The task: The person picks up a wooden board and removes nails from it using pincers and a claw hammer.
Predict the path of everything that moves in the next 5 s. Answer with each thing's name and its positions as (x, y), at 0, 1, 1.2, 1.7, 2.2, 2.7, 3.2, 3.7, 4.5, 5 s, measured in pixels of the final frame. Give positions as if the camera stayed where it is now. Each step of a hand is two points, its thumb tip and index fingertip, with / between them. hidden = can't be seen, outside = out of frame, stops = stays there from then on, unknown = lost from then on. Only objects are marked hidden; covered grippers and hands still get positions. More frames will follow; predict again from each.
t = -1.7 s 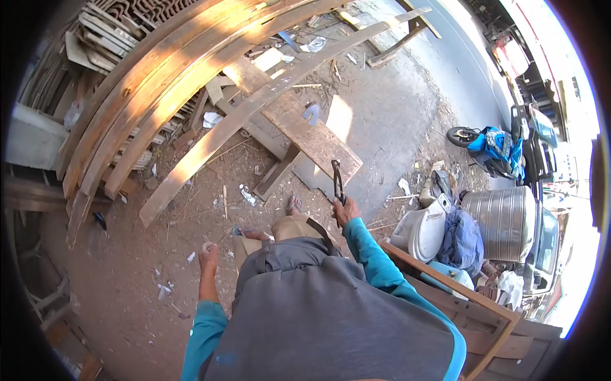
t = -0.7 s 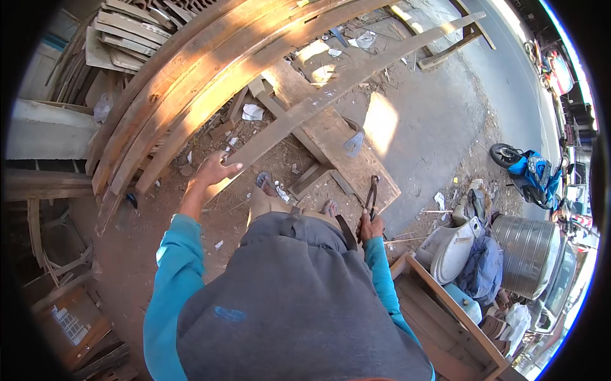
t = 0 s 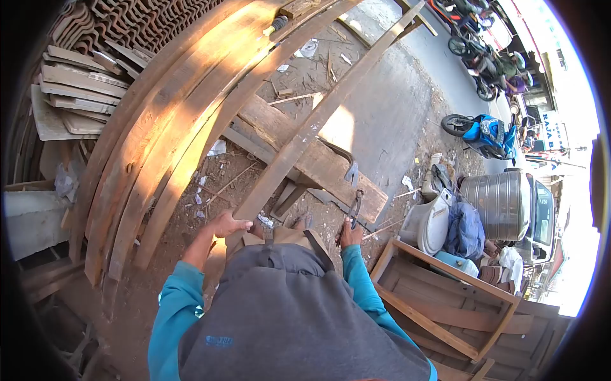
long narrow wooden board: (325, 110) (297, 127) (290, 132) (291, 129) (289, 134) (287, 138) stops
dark metal pincers: (355, 210) (315, 217) (301, 208) (295, 194) (299, 190) (295, 189) (272, 206) (292, 193) (296, 187) (286, 196)
left hand: (251, 227)/(248, 222) (231, 240)/(215, 211) (227, 238)/(215, 213) stops
right hand: (347, 216)/(343, 227) (320, 234)/(315, 227) (313, 223)/(303, 211) (309, 208)/(299, 196) (313, 199)/(303, 189) (300, 201)/(298, 206) (267, 215)/(268, 225) (299, 205)/(293, 197) (303, 196)/(303, 201) (286, 208)/(287, 216)

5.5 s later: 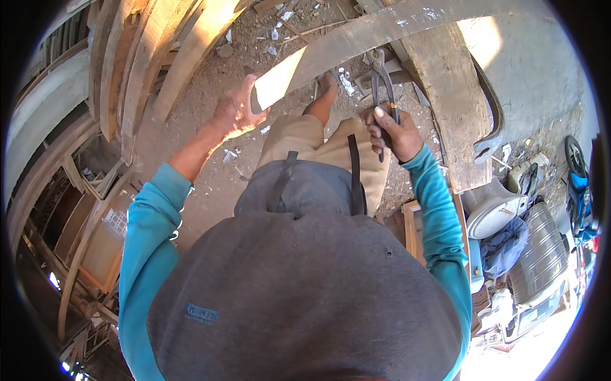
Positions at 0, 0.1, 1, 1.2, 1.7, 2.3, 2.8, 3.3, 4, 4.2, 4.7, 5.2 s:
long narrow wooden board: (422, 14) (422, 14) (433, 24) (450, 21) (472, 11) (518, 29) (438, 15) (413, 17) (473, 11) stops
dark metal pincers: (383, 92) (372, 93) (366, 100) (311, 103) (476, 92) (484, 207) (453, 163) (311, 142) (423, 186) (458, 195) (456, 200) (457, 211)
left hand: (267, 107)/(258, 78) (266, 107)/(258, 78) (267, 108)/(258, 75) (261, 110)/(254, 76) (257, 120)/(251, 74) (272, 124)/(257, 108) (277, 111)/(267, 94) (260, 171)/(237, 154) (290, 211)/(288, 208) (295, 200)/(291, 193) (308, 196)/(301, 189) (334, 230)/(330, 227)
right hand: (381, 111)/(375, 123) (363, 109)/(357, 122) (355, 112)/(351, 120) (312, 100)/(297, 110) (443, 128)/(428, 93) (466, 210)/(468, 199) (439, 180)/(443, 178) (307, 166)/(327, 150) (403, 207)/(412, 199) (437, 213)/(440, 209) (443, 215)/(444, 210) (448, 224)/(452, 218)

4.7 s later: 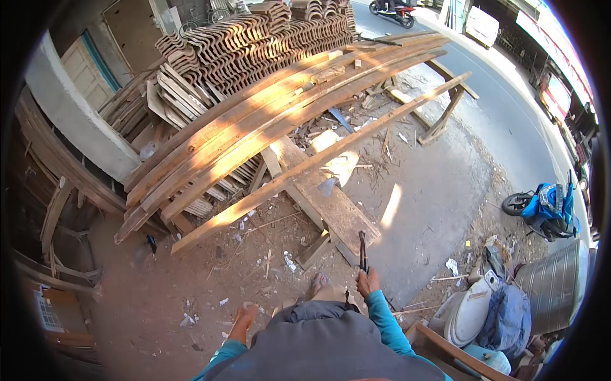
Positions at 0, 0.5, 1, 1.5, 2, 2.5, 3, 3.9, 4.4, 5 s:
dark metal pincers: (363, 253) (364, 256) (395, 257) (439, 217) (435, 197) (446, 193) (457, 194) (453, 181) (460, 174) (447, 145)
left hand: (257, 305)/(252, 305) (291, 362)/(287, 361) (387, 257)/(388, 263) (434, 226)/(434, 225) (429, 192)/(428, 194) (443, 191)/(442, 194) (453, 195)/(452, 198) (448, 185)/(447, 188) (455, 176)/(454, 179) (442, 149)/(441, 152)
right hand: (361, 269)/(363, 270) (365, 268)/(370, 269) (398, 270)/(397, 266) (503, 212)/(490, 201) (552, 161)/(536, 138) (550, 143)/(539, 127) (558, 147)/(547, 129) (554, 136)/(542, 111) (551, 134)/(541, 110) (522, 95)/(507, 79)

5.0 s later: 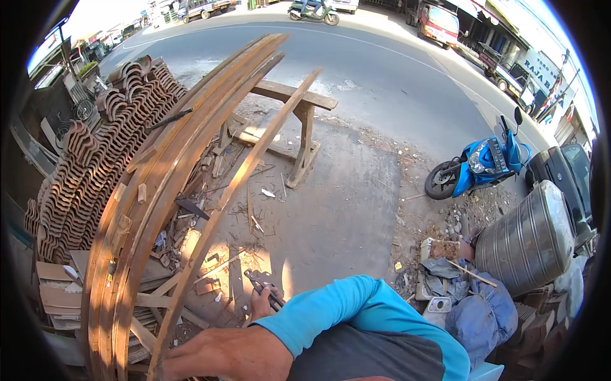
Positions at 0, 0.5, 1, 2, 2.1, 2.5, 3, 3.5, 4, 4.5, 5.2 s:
long narrow wooden board: (227, 195) (227, 195) (216, 196) (236, 173) (236, 173) (236, 173) (236, 173) (229, 193) (241, 177) (240, 179) (226, 205)
dark metal pincers: (264, 290) (208, 229) (171, 182) (160, 165) stops
claw hammer with black handle: (169, 120) (169, 120) (169, 120) (162, 120) (158, 119) (178, 103) (255, 171) (264, 239) (304, 240) (281, 270) (282, 251)
left hand: (266, 286)/(268, 286) (211, 225)/(208, 225) (174, 183)/(165, 172) (165, 165)/(158, 156) (166, 166)/(159, 157) (166, 165)/(159, 156) (164, 172)/(156, 159) (203, 232)/(203, 234) (212, 243)/(209, 248) (207, 247)/(202, 240) (201, 269)/(195, 257)
right hand: outside (140, 229)/(138, 211) (225, 167)/(232, 164) (172, 125)/(176, 121) (168, 125)/(172, 122) (183, 118)/(190, 122) (259, 191)/(270, 191) (272, 251)/(280, 247) (299, 255)/(306, 252) (284, 281)/(290, 277) (278, 263)/(294, 262)

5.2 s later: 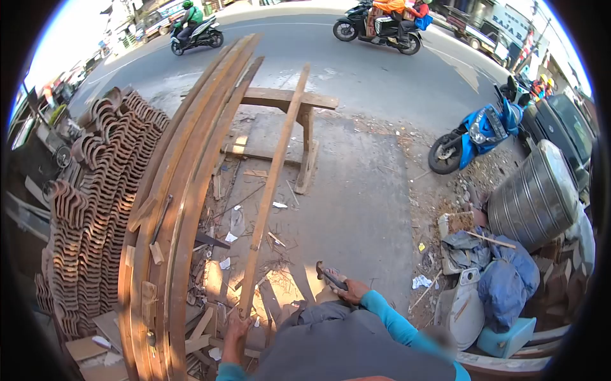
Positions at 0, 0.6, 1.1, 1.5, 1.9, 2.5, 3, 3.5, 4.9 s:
long narrow wooden board: (256, 243) (243, 321) (234, 346) (250, 284) (239, 319) (234, 341) (231, 373) (230, 378) (228, 380)
claw hammer with black handle: (334, 279) (321, 274) (269, 311) (283, 324) (352, 312) (313, 359) outside outside outside
left hand: (252, 317)/(240, 306) (251, 294)/(234, 287) outside (244, 370)/(228, 369) (241, 350)/(227, 350) (242, 352)/(223, 348) outside outside outside
right hand: (334, 291)/(344, 283) (334, 279)/(335, 268) (285, 313)/(289, 308) (307, 325)/(304, 318) (366, 323)/(372, 316) (332, 367)/(339, 361) outside outside outside

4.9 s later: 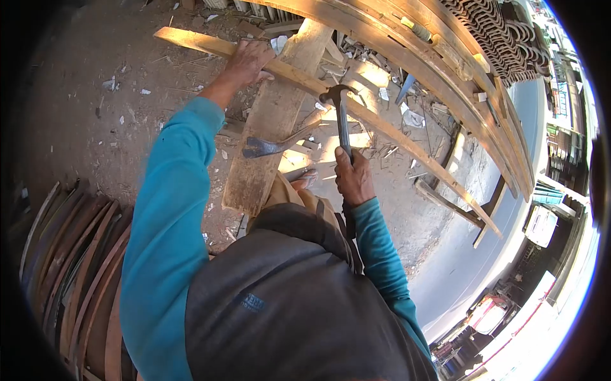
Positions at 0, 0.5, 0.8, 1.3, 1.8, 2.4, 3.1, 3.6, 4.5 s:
long narrow wooden board: (363, 113) (360, 112) (361, 113) (360, 112) (364, 113) (358, 109) (368, 116) (339, 99) (355, 107)
claw hammer with black handle: (344, 133) (338, 134) (454, 122) (373, 134) (338, 139) (353, 141) (264, 211) (251, 213) (237, 220)
left hand: (269, 73)/(271, 51) (269, 74)/(272, 52) (269, 76)/(274, 52) (269, 74)/(273, 51) (270, 74)/(274, 52) (269, 76)/(273, 53) (234, 67)/(243, 41) (240, 61)/(240, 43) (226, 60)/(235, 42)
right hand: (340, 144)/(345, 155) (343, 141)/(347, 148) (424, 136)/(410, 146) (363, 141)/(362, 154) (331, 147)/(336, 157) (347, 151)/(352, 159) (263, 233)/(274, 229) (235, 228)/(243, 234) (216, 224)/(222, 231)

